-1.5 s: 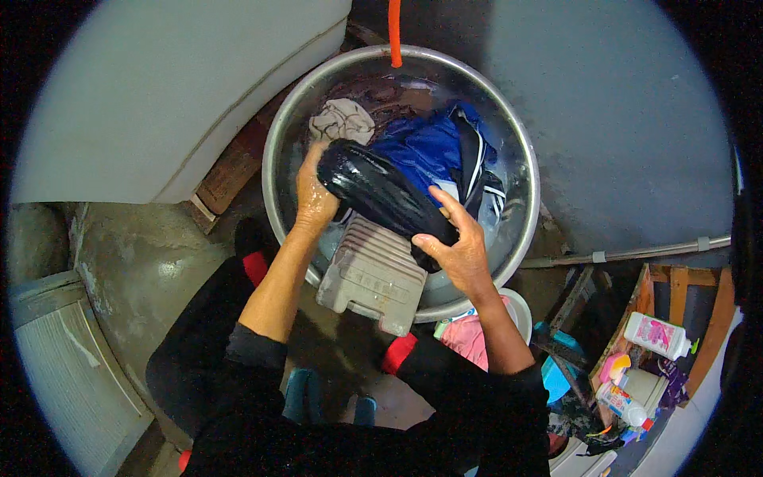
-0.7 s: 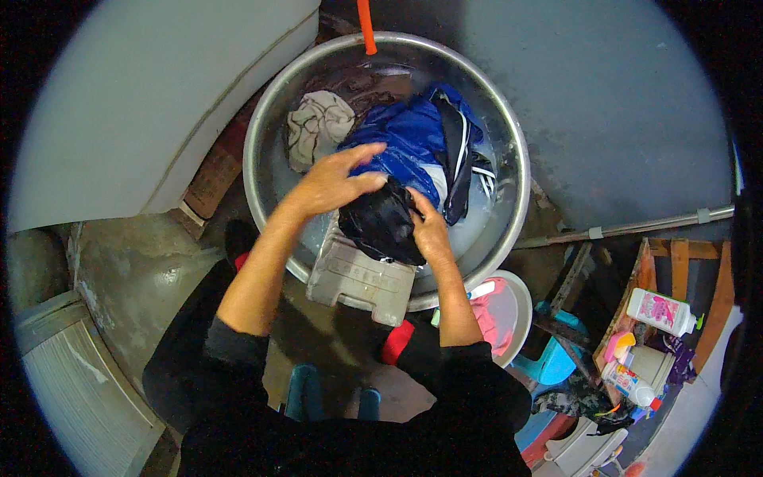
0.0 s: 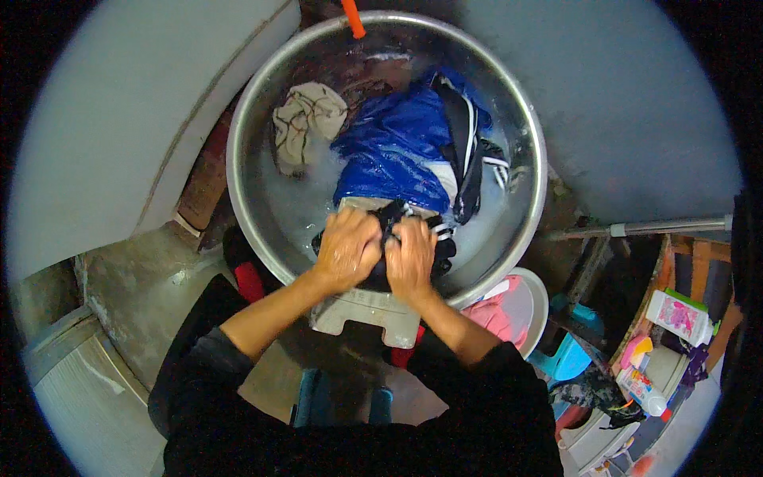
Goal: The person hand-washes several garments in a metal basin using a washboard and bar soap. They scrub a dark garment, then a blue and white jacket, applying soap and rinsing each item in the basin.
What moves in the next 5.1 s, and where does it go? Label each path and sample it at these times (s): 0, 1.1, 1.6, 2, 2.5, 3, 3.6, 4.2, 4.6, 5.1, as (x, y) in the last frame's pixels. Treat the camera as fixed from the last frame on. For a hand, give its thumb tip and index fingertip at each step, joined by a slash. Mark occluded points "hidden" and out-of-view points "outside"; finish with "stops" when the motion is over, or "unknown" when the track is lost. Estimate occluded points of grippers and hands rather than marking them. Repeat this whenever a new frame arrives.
black garment with white stripes: (386, 241) (400, 219) (399, 219) (410, 256) (406, 242) (409, 237) (414, 244) (628, 227) (631, 260) (380, 140)
left hand: (374, 229)/(372, 223) (379, 177)/(369, 173) (386, 190)/(372, 177) (384, 297)/(389, 270) (394, 278)/(388, 255) (403, 258)/(393, 228) (389, 272)/(375, 201) (434, 267)/(427, 182) (520, 174)/(530, 150) (271, 96)/(245, 76)
right hand: (389, 234)/(395, 219) (390, 172)/(401, 157) (401, 183)/(407, 172) (404, 261)/(408, 242) (406, 233)/(398, 228) (404, 211)/(393, 206) (492, 198)/(484, 198) unknown

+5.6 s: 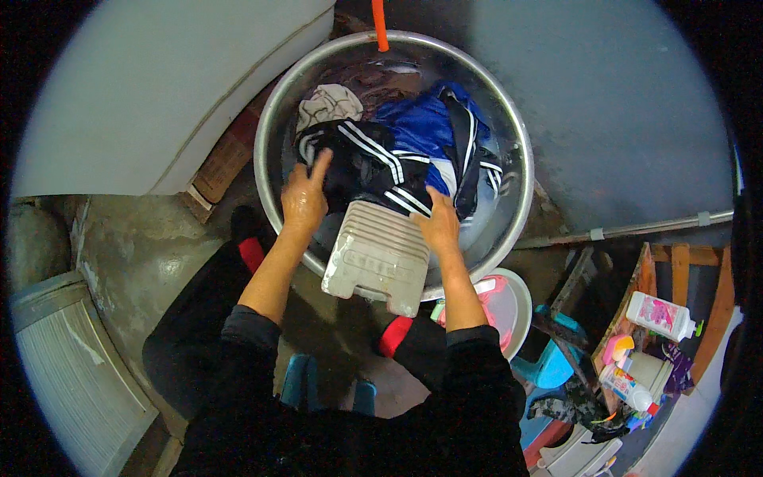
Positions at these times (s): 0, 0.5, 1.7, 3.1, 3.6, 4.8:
black garment with white stripes: (364, 165) (357, 172) (331, 127) (326, 107) (321, 155) (425, 187)
beige plastic washboard: (378, 256) (378, 256) (401, 250) (402, 247) (400, 247) (412, 299)
left hand: (319, 191)/(316, 154) (331, 217)/(327, 214) (297, 129)/(322, 106) (300, 74)/(309, 17) (316, 196)/(320, 162) (427, 106)/(503, 66)
right hand: (413, 214)/(429, 185) (389, 198)/(401, 172) (357, 259)/(356, 246) (348, 251)/(350, 238) (348, 255)/(350, 242) (404, 232)/(480, 151)

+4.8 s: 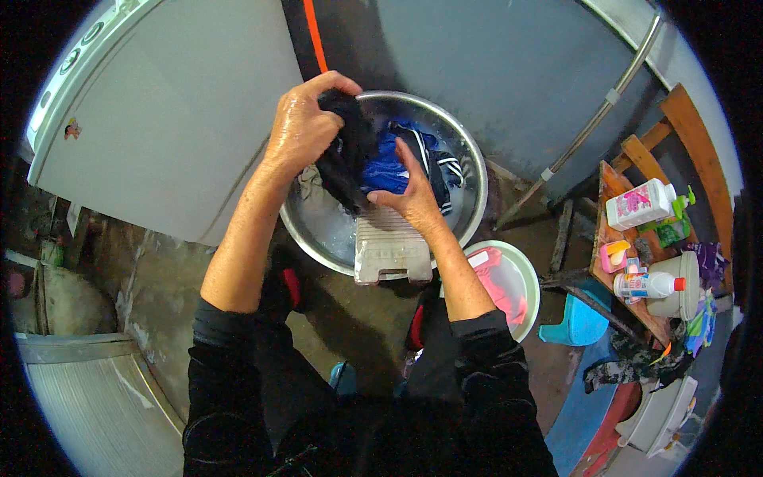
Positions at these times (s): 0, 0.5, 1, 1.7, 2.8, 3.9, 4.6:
black garment with white stripes: (346, 149) (405, 178) (404, 170) (381, 197) (418, 173) (386, 201) (393, 185)
left hand: (334, 120)/(353, 94) (429, 156)/(435, 120) (391, 146)/(419, 98) (408, 152)/(396, 141) (377, 205)/(384, 220) (372, 188)/(360, 190) (367, 166)/(378, 165)
right hand: (369, 199)/(399, 142) (376, 186)/(394, 149) (393, 202)/(380, 172) (355, 205)/(356, 182) (416, 150)/(423, 148) (387, 196)/(385, 195) (411, 182)/(414, 177)

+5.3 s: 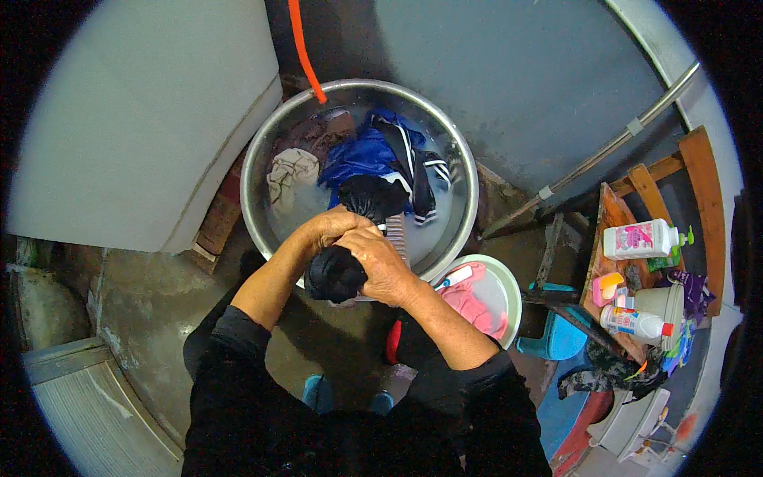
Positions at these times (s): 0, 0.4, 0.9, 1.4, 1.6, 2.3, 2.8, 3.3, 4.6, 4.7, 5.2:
black garment with white stripes: (352, 238) (348, 223) (389, 188) (390, 211) (385, 224) (395, 222) (376, 228) (372, 232) (392, 224) (381, 225) (371, 247)
left hand: (372, 226)/(373, 234) (349, 211)/(358, 212) (340, 168)/(354, 169) (369, 198)/(376, 201) (375, 210)/(366, 204) (303, 178)/(341, 208) (328, 157)/(345, 154) (367, 180)/(361, 174) (365, 158)/(348, 130) (366, 165)/(349, 142) (369, 204)/(377, 187)
right hand: (356, 273)/(335, 246) (346, 266)/(350, 207) (488, 191)/(431, 161) (393, 187)/(381, 197) (393, 190)/(390, 214) (392, 185)/(354, 189) (375, 216)/(355, 216) (351, 238)/(350, 229) (379, 205)/(364, 199) (375, 202)/(360, 198) (365, 242)/(355, 243)

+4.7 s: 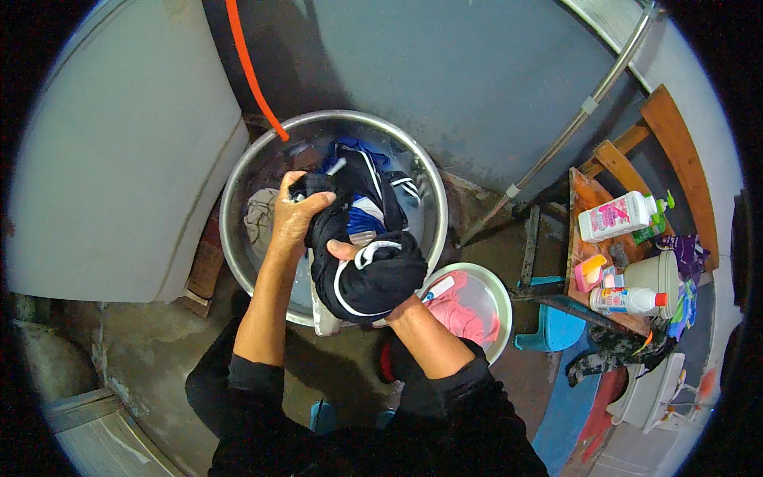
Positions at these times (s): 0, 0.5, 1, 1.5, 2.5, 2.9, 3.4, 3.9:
black garment with white stripes: (355, 253) (356, 273) (367, 259) (364, 269) (360, 281) (356, 287) (347, 287) (364, 308)
left hand: (333, 198)/(316, 178) (347, 232)/(352, 215) (341, 220)/(334, 204) (318, 192)/(321, 181) (360, 229)/(353, 212) (360, 244)/(353, 229) (336, 227)/(320, 209) (323, 260)/(331, 191)
right hand: (345, 233)/(331, 230) (350, 268)/(341, 271) (357, 236)/(351, 227) (339, 244)/(337, 227) (333, 266)/(331, 262) (337, 267)/(336, 264) (344, 261)/(340, 257) (340, 268)/(316, 293)

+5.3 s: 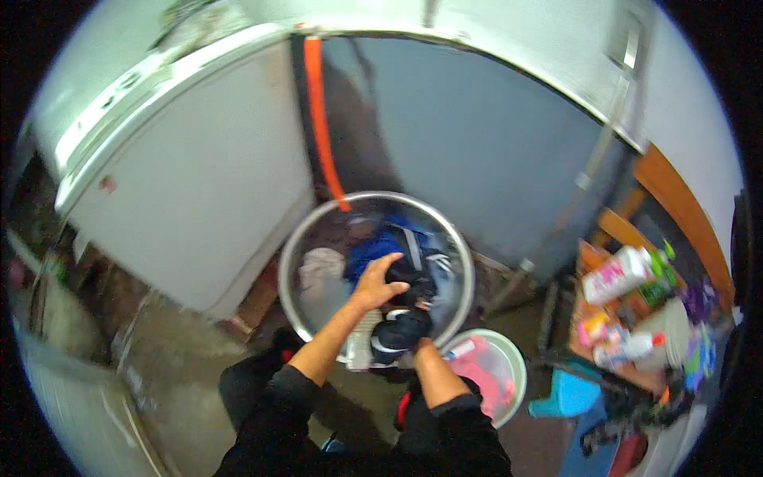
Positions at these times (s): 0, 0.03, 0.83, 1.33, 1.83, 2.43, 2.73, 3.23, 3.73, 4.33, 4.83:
black garment with white stripes: (403, 310) (405, 310) (420, 325) (307, 142) hidden hidden hidden hidden hidden hidden hidden
beige plastic washboard: (367, 334) (367, 334) (367, 334) (367, 334) (367, 334) (386, 334) (380, 333) (387, 332) (379, 338) (377, 330) (381, 342)
cream cloth with dark lines: (321, 270) (321, 270) (321, 270) (321, 270) (321, 270) (321, 270) (321, 270) (321, 270) (321, 270) (322, 263) (332, 281)
left hand: (399, 291)/(397, 264) (393, 293)/(391, 262) (394, 355)/(402, 310) (256, 158)/(249, 122) (219, 165)/(205, 154) (353, 354)/(358, 337) (346, 355)/(350, 337) (362, 348)/(359, 338) (351, 335)/(342, 334) (319, 288)/(322, 262) (326, 303)/(328, 289)
right hand: (388, 303)/(385, 300) (394, 301)/(391, 298) (422, 291)/(407, 292) (417, 294)/(414, 294) (418, 292)/(414, 288) (503, 365)/(506, 362) (467, 371)/(471, 367) (449, 328)/(453, 321) (300, 330)/(303, 320) (375, 310)/(371, 298) (382, 320)/(385, 305)

